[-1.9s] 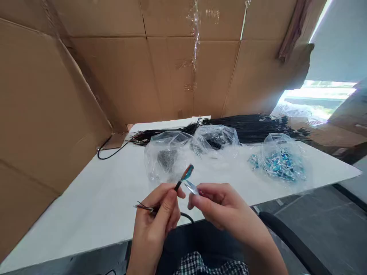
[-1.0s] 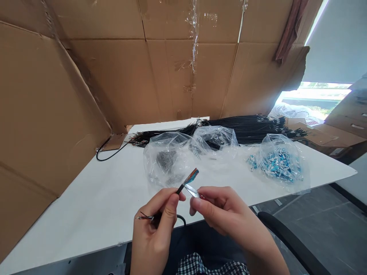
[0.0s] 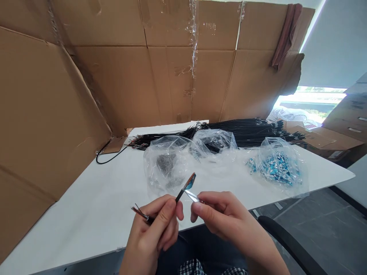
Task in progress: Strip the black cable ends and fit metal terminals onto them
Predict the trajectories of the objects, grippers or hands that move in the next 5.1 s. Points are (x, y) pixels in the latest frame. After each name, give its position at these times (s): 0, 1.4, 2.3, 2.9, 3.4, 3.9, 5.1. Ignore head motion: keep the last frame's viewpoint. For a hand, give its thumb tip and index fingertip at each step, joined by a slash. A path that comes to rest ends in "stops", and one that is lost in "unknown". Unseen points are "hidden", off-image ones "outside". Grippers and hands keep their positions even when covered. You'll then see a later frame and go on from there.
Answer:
black cable with stripped ends: (179, 196) (186, 192) (175, 193) (165, 185) (162, 186) (170, 190) (192, 185)
red-handled thread snips: (198, 200) (215, 179) (289, 168) (294, 158) (184, 184) (181, 181) (201, 163)
scrap of blue foil: (190, 184) (199, 176) hidden hidden hidden hidden hidden
left hand: (176, 196)/(185, 225) (180, 194)/(175, 218) (170, 197)/(181, 208) (163, 190)/(161, 202) (167, 195)/(150, 205) (174, 201)/(159, 214) (192, 185)/(197, 202)
right hand: (190, 202)/(192, 224) (198, 176)/(201, 183) (282, 168)/(283, 170) (278, 155)/(285, 159) (177, 195)/(182, 194) (176, 189)/(185, 192) (193, 169)/(190, 173)

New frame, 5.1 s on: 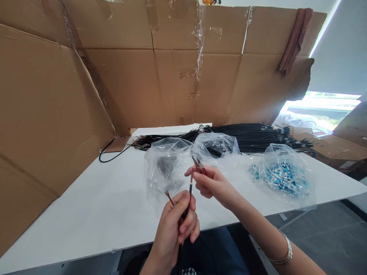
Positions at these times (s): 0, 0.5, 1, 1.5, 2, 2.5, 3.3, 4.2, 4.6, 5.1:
black cable with stripped ends: (190, 191) (192, 209) (187, 214) (187, 215) (187, 215) (185, 212) (188, 208) (193, 212) (192, 211) (191, 225)
red-handled thread snips: (200, 168) (212, 188) (207, 189) (202, 180) (204, 185) (204, 172) (211, 188) (215, 190) (213, 188) (207, 196)
left hand: (189, 191)/(194, 209) (189, 213)/(197, 209) (196, 221)/(199, 232) (195, 216)/(199, 249) (197, 215)/(204, 238) (193, 208)/(197, 230) (188, 211)/(194, 222) (188, 215)/(196, 218) (190, 214)/(197, 217) (199, 220)/(204, 251)
right hand: (191, 174)/(189, 178) (194, 196)/(200, 201) (185, 195)/(194, 204) (184, 193)/(183, 186) (187, 190)/(191, 201) (188, 182)/(185, 180) (194, 195)/(197, 199) (197, 199)/(201, 204) (193, 192)/(197, 197) (190, 216)/(186, 212)

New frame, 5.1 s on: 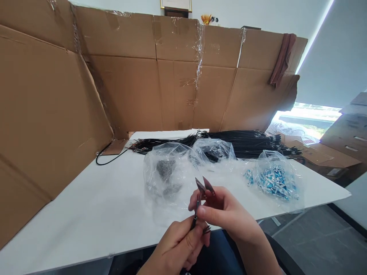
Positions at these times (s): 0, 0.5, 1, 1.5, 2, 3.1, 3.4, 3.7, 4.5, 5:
black cable with stripped ends: (194, 222) (186, 217) (180, 205) (187, 210) (191, 214) (199, 222) (199, 218) (193, 213) (187, 211) (191, 216)
red-handled thread snips: (209, 195) (197, 190) (211, 192) (218, 190) (217, 184) (229, 191) (226, 192) (221, 195) (211, 195) (212, 194)
left hand: (202, 217)/(206, 248) (194, 213)/(195, 240) (182, 207)/(189, 202) (195, 208)/(200, 234) (193, 216)/(181, 259) (203, 228)/outside (205, 225)/(201, 273) (202, 209)/(205, 240) (194, 206)/(197, 235) (200, 210)/(202, 243)
right hand: (195, 212)/(190, 210) (182, 199)/(183, 202) (184, 195)/(189, 193) (191, 190)/(194, 193) (192, 191)/(194, 195) (206, 196)/(205, 200) (201, 193)/(199, 195) (195, 195)/(196, 195) (188, 201)/(192, 203) (193, 207)/(196, 209)

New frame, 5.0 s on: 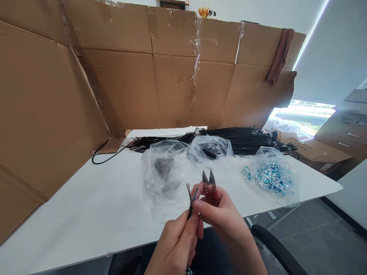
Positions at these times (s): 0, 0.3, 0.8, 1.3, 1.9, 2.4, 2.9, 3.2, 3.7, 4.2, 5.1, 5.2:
black cable with stripped ends: (190, 212) (186, 206) (181, 203) (184, 203) (186, 204) (182, 201) (188, 213) (190, 211) (187, 210) (200, 224) (193, 213) (193, 216)
left hand: (198, 207)/(200, 239) (193, 202)/(200, 212) (182, 204)/(186, 197) (183, 205)/(187, 199) (189, 201)/(197, 202) (184, 200)/(192, 206) (196, 213)/(205, 249) (197, 210)/(202, 237) (187, 212)/(195, 219) (211, 228)/(214, 273) (200, 211)/(206, 242) (203, 215)/(208, 254)
right hand: (191, 204)/(194, 206) (187, 197)/(192, 201) (187, 196)/(191, 197) (188, 194)/(193, 187) (188, 194)/(191, 187) (189, 190)/(191, 181) (191, 202)/(192, 199) (192, 197)/(196, 199) (189, 198)/(198, 200) (205, 218)/(201, 211) (196, 196)/(203, 201) (199, 195)/(204, 201)

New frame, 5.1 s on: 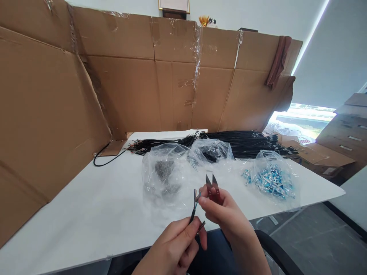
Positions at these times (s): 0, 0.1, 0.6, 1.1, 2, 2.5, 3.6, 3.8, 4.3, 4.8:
black cable with stripped ends: (193, 215) (192, 219) (196, 223) (189, 209) (187, 210) (186, 207) (186, 207) (187, 209) (175, 207) (172, 212)
red-handled thread snips: (213, 192) (215, 190) (216, 192) (217, 194) (211, 194) (209, 194) (212, 193) (215, 191) (207, 194) (187, 221)
left hand: (200, 214)/(205, 245) (201, 218)/(207, 256) (206, 224)/(211, 265) (194, 208)/(196, 233) (194, 210)/(198, 231) (190, 208)/(199, 218) (193, 209)/(201, 244) (189, 216)/(184, 259) (176, 205)/(187, 224) (174, 209)/(186, 218)
right hand: (195, 199)/(202, 204) (198, 198)/(204, 204) (200, 203)/(203, 204) (195, 193)/(200, 199) (191, 197)/(195, 202) (191, 193)/(193, 200) (195, 191)/(194, 197) (195, 192)/(194, 196) (213, 193)/(194, 200) (178, 231)/(171, 224)

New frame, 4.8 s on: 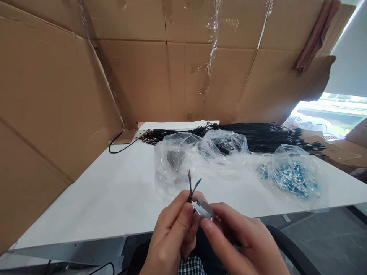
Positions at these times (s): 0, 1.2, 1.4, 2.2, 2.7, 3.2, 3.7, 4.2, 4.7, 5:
black cable with stripped ends: (189, 200) (195, 202) (195, 201) (190, 190) (207, 203) (200, 193) (206, 202) (204, 197) (211, 203) (207, 199)
red-handled thread snips: (206, 211) (211, 211) (211, 210) (223, 192) (234, 196) (217, 176) (232, 188) (230, 183) (250, 195) (236, 187)
left hand: (194, 197)/(204, 208) (199, 200)/(213, 205) (199, 199)/(212, 203) (192, 194)/(197, 190) (206, 204)/(216, 232) (200, 204)/(201, 192) (206, 202)/(213, 228) (203, 195)/(209, 218) (211, 205)/(207, 230) (204, 196)/(210, 230)
right hand: (198, 220)/(189, 212) (210, 225)/(194, 231) (211, 224)/(198, 233) (215, 198)/(219, 215) (210, 198)/(214, 201) (205, 183)/(208, 191) (215, 200)/(212, 199) (210, 187)/(214, 191) (222, 190)/(226, 195) (213, 190)/(211, 190)

